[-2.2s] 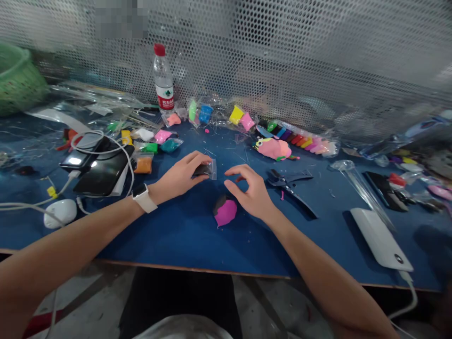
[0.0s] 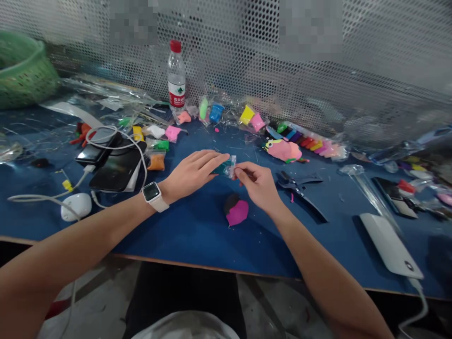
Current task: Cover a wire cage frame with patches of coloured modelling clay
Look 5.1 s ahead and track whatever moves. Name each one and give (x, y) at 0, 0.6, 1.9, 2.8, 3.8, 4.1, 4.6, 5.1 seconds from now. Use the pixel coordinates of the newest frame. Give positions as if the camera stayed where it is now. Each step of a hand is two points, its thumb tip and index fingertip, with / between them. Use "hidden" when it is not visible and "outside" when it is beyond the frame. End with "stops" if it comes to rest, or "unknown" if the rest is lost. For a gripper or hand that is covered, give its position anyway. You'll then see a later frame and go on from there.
small plastic bag of teal clay: (225, 168) (226, 174) (225, 175) (222, 176) (225, 180) (227, 183) (221, 170) (224, 176)
small piece of teal clay: hidden hidden hidden hidden hidden hidden (246, 169) (235, 179)
left hand: (214, 172)/(230, 158) (222, 181)/(230, 167) (223, 183)/(227, 162) (222, 183)/(227, 169) (218, 181)/(223, 174) (222, 187)/(228, 180) (216, 175)/(219, 165) (221, 182)/(224, 172)
right hand: (232, 167)/(230, 174) (236, 173)/(236, 180) (231, 183)/(232, 176) (228, 181)/(227, 172) (223, 188)/(223, 182) (224, 187)/(226, 188) (249, 165)/(245, 161) (230, 182)/(227, 176)

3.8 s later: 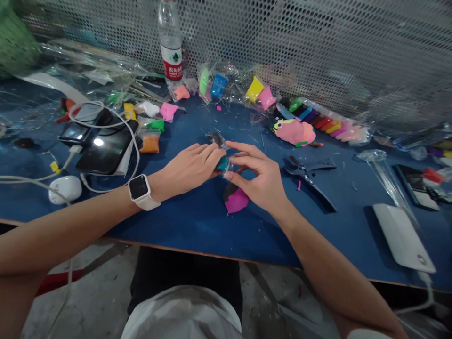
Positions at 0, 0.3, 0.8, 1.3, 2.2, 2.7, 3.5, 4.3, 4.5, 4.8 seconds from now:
small plastic bag of teal clay: (223, 164) (226, 167) (220, 153) (223, 159) (219, 152) (225, 165) (216, 150) (222, 161) (224, 163) (225, 167)
small piece of teal clay: hidden hidden (248, 151) (236, 163) (242, 158) (251, 154) (264, 148) (261, 172) (264, 170) (258, 172)
left hand: (217, 165)/(223, 158) (221, 171)/(228, 164) (215, 159)/(220, 148) (220, 166)/(225, 155) (216, 158)/(222, 148) (221, 169)/(228, 160) (211, 155)/(217, 146) (226, 166)/(221, 166) (228, 158)/(216, 176) (230, 157)/(219, 182)
right hand: (221, 173)/(222, 166) (223, 172)/(226, 173) (253, 146)/(248, 142) (230, 166)/(227, 160) (240, 156)/(239, 148) (227, 170)/(230, 173) (250, 149)/(248, 148) (234, 169)/(236, 172) (238, 164)/(241, 169) (229, 171)/(230, 164)

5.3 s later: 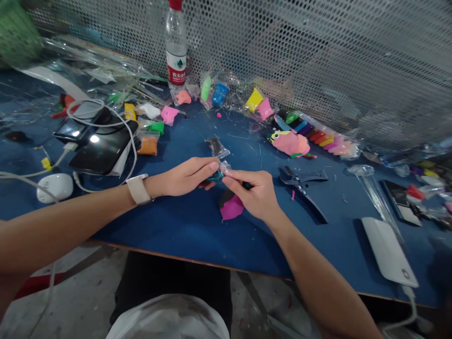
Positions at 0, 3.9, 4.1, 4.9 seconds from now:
small plastic bag of teal clay: (219, 173) (182, 140) stops
small piece of teal clay: (246, 186) (258, 165) (254, 158) (240, 179)
right hand: (222, 177)/(218, 174) (251, 168)/(246, 157) (247, 158)/(241, 149) (228, 183)/(234, 145)

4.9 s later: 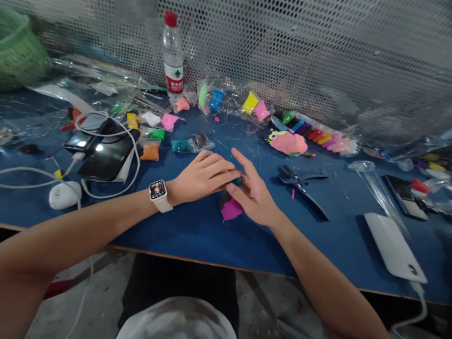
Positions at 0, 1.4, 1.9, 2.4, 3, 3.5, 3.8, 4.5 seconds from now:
small piece of teal clay: (238, 180) (232, 175) (233, 176) (233, 172) (234, 178) (236, 179) (243, 185) (232, 188)
left hand: (233, 183)/(240, 176) (232, 182)/(232, 174) (234, 185)/(236, 175) (233, 179)/(237, 172) (235, 186)/(237, 176) (231, 183)/(242, 174) (233, 192)/(260, 173) (237, 196)/(241, 180)
right hand: (226, 184)/(230, 148) (236, 178)/(227, 180) (246, 182)/(238, 178) (236, 183)/(235, 172) (234, 176)/(235, 176) (233, 185)/(238, 178) (226, 192)/(239, 178) (232, 185)/(229, 188)

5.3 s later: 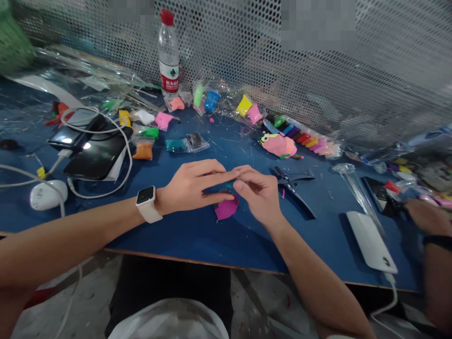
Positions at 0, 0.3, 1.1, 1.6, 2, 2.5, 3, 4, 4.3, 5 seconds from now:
small piece of teal clay: (231, 185) (231, 185) (234, 182) (236, 180) (232, 182) (229, 178) (232, 177) (238, 177) (237, 177) (229, 182)
left hand: (231, 195)/(241, 179) (229, 189)/(243, 182) (233, 181)/(231, 190) (233, 183)/(234, 191) (230, 188)/(228, 184) (229, 181)/(227, 181) (228, 179)/(228, 186) (229, 184)/(225, 185) (229, 187)/(225, 181) (227, 190)/(238, 173)
right hand: (230, 183)/(230, 189) (233, 183)/(232, 184) (221, 186)/(233, 178) (227, 184)/(235, 182) (229, 187)/(232, 181) (230, 180)/(228, 177) (233, 176)/(229, 175) (228, 180)/(230, 177) (224, 184)/(232, 174) (225, 184)/(230, 188)

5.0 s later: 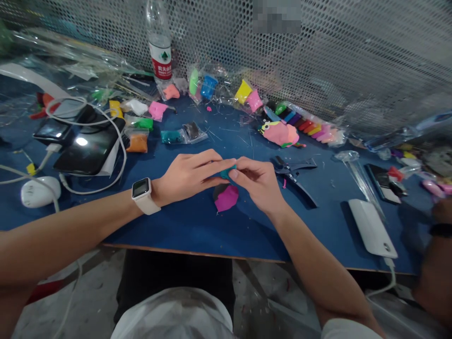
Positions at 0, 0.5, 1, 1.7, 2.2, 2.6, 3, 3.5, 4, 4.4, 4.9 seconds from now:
small piece of teal clay: (228, 172) (230, 170) (230, 169) (230, 167) (230, 168) (228, 167) (235, 160) (242, 154) (239, 155) (237, 157) (242, 155)
magenta and black clay-covered frame: (225, 196) (225, 196) (225, 196) (225, 196) (225, 196) (225, 196) (225, 196) (222, 195) (219, 191) (220, 176) (217, 156)
left hand: (226, 181)/(238, 163) (229, 179)/(236, 166) (233, 176)/(222, 176) (227, 167)/(215, 186) (238, 169)/(219, 186) (240, 172)/(219, 180) (234, 197)/(230, 173) (231, 209)/(224, 187) (215, 181)/(214, 187) (221, 176)/(212, 182) (217, 147)/(211, 160)
right hand: (224, 175)/(230, 179) (224, 174)/(225, 173) (232, 165)/(232, 160) (228, 171)/(223, 161) (221, 178)/(224, 153) (225, 175)/(224, 158) (238, 158)/(235, 158) (247, 149)/(243, 150) (244, 150)/(240, 152) (241, 151)/(237, 154) (241, 147)/(242, 156)

